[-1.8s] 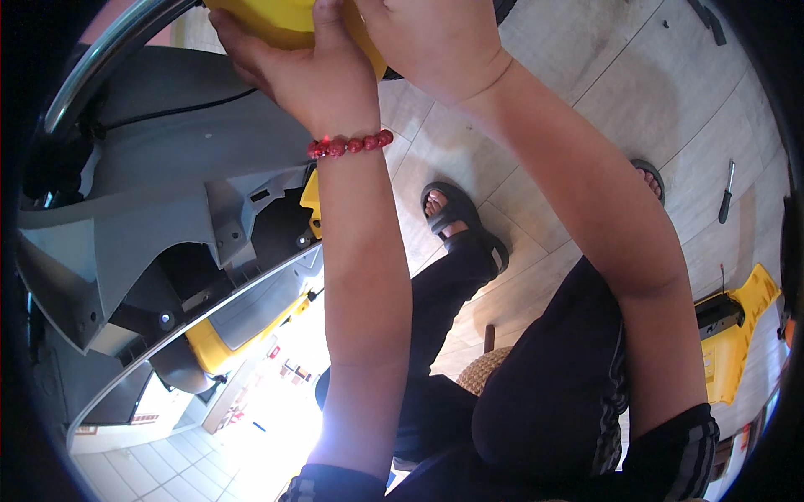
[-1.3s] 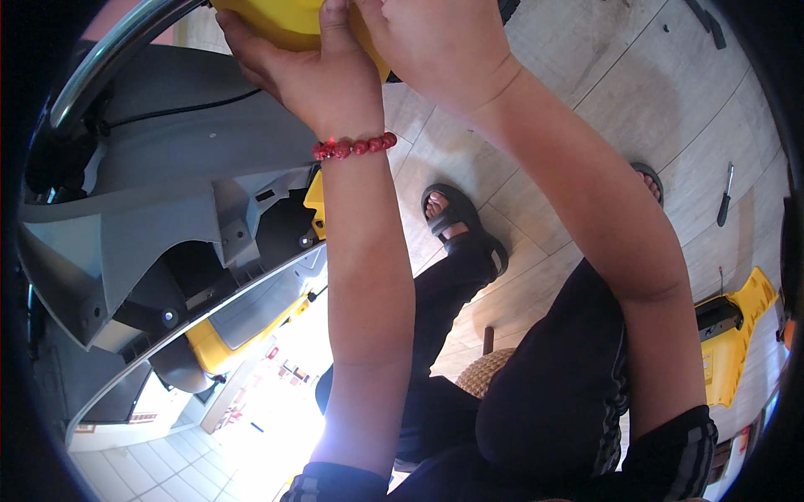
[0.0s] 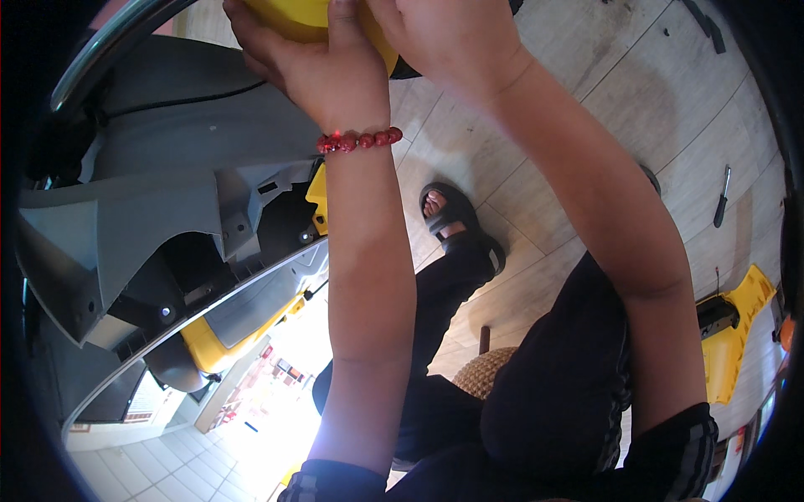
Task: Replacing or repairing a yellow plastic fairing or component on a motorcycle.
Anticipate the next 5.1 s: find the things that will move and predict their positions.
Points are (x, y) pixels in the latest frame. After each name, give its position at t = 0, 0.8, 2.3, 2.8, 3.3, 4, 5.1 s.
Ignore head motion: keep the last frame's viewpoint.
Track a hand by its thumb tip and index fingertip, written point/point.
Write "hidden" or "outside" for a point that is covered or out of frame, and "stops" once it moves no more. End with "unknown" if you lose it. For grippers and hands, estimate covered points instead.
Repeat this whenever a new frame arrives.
yellow front fender: (299, 16) (299, 14) outside outside stops
left hand: outside outside/(231, 0) outside/(233, 13) (512, 147)/(507, 123) (466, 222)/(464, 205) (451, 353)/(457, 315) (469, 340)/(480, 293)
right hand: outside outside (670, 149)/(667, 143) (666, 183)/(665, 179) (623, 112)/(624, 104) outside (640, 36)/(634, 29)

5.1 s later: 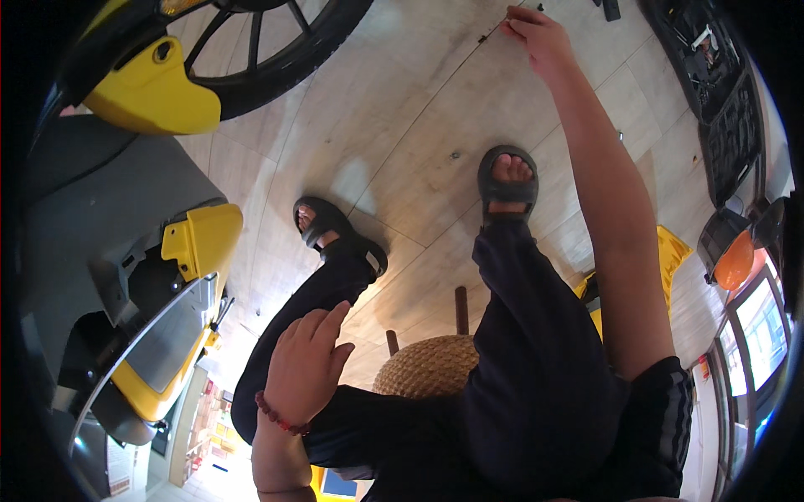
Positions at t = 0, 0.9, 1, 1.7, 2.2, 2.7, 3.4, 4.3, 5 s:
small dark screw: (510, 19) (508, 36) (509, 34) (494, 43) outside hidden hidden hidden hidden
yellow front fender: (141, 88) (141, 88) (141, 88) (141, 88) (141, 88) (143, 71) (128, 78) stops
left hand: (346, 352)/(345, 307) (339, 344)/(338, 303) (339, 343)/(338, 302) (347, 332)/(340, 293) (158, 136)/(120, 110) unknown
right hand: (513, 17)/(509, 11) (517, 34)/(494, 17) (519, 36)/(494, 17) (505, 38)/(480, 33) outside unknown

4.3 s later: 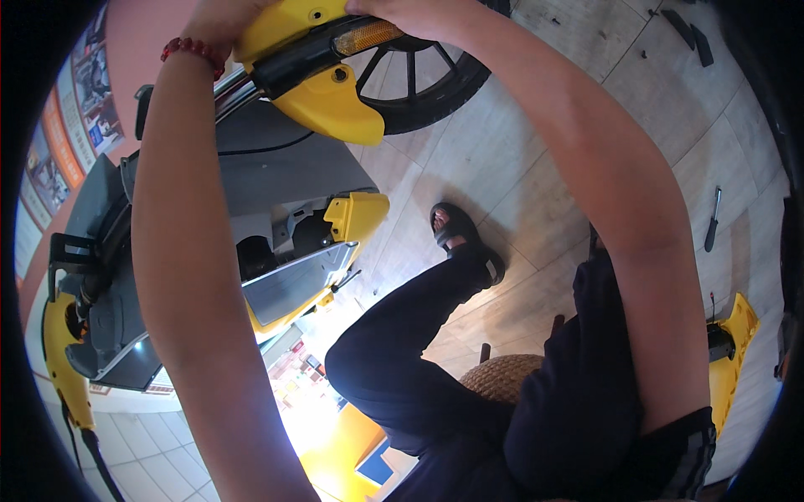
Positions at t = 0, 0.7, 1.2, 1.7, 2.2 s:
right hand: (353, 7)/(371, 4) (350, 4)/(371, 1) (355, 3)/outside (356, 5)/(374, 1) outside

